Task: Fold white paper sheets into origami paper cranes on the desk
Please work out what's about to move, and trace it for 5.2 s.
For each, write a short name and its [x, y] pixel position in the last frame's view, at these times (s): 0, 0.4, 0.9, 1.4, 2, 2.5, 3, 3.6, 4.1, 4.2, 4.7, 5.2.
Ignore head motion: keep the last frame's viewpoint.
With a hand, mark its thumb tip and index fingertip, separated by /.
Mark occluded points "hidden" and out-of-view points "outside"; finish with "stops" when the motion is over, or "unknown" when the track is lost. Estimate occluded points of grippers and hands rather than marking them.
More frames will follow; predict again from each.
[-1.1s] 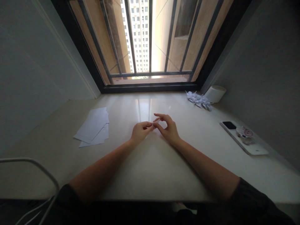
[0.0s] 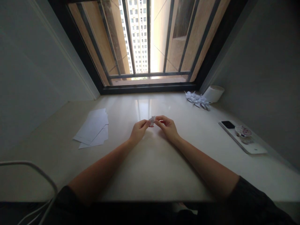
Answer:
left hand: [151, 122]/[153, 125] [150, 120]/[153, 124] [155, 125]/[154, 127] [155, 126]/[154, 129] [154, 125]/[154, 127] stops

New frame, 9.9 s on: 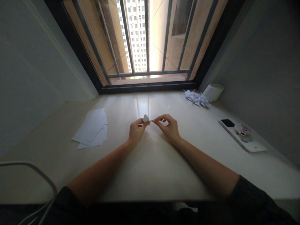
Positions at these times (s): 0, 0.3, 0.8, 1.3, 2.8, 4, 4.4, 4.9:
white paper crane: [146, 118] [146, 119] [148, 119] [147, 119] [149, 119] [151, 121] [153, 120] [153, 119]

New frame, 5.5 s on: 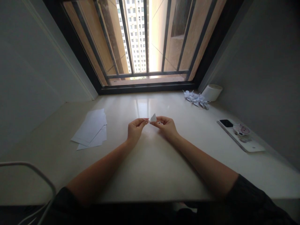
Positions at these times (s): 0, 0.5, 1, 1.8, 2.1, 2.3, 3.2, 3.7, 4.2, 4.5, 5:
left hand: [148, 121]/[149, 121] [148, 121]/[149, 123] [148, 121]/[150, 121] [151, 124]/[152, 121] [147, 121]/[151, 123] [146, 120]/[149, 121] [150, 123]/[150, 131] stops
right hand: [152, 123]/[152, 120] [156, 118]/[152, 120] [154, 121]/[151, 121] [152, 124]/[149, 123] [154, 122]/[152, 122] [155, 120]/[154, 123] [151, 123]/[154, 127] [153, 122]/[154, 128] [154, 120]/[156, 128] stops

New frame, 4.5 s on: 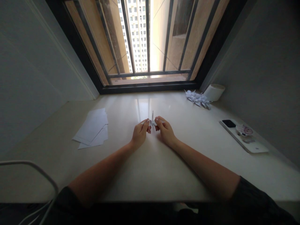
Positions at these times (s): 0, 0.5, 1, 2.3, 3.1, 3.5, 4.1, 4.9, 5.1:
left hand: [148, 120]/[150, 131] [148, 119]/[149, 130] [155, 126]/[155, 123] [154, 127]/[150, 126] [154, 127]/[154, 123] [154, 127]/[155, 123] [154, 127]/[155, 122] [150, 122]/[149, 117] [149, 122]/[148, 116]
right hand: [156, 118]/[157, 127] [156, 117]/[157, 126] [161, 114]/[161, 125] [156, 124]/[153, 118] [155, 123]/[152, 118] [157, 121]/[153, 121] [157, 123]/[156, 126] [154, 123]/[153, 125] [156, 119]/[152, 127]

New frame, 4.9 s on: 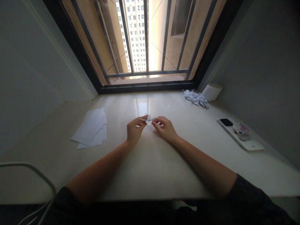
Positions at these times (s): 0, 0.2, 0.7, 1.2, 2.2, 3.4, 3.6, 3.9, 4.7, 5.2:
white paper crane: [149, 121] [148, 119] [149, 121] [150, 122] [149, 122] [149, 119] [149, 120] [149, 120] [176, 108] [183, 109]
right hand: [153, 123]/[151, 125] [155, 119]/[150, 127] [150, 123]/[150, 128] [150, 124]/[151, 128] [148, 128]/[149, 129] [156, 118]/[156, 120] [156, 118]/[155, 121] [156, 119]/[155, 119] [181, 108]/[181, 108] [189, 106]/[189, 107]

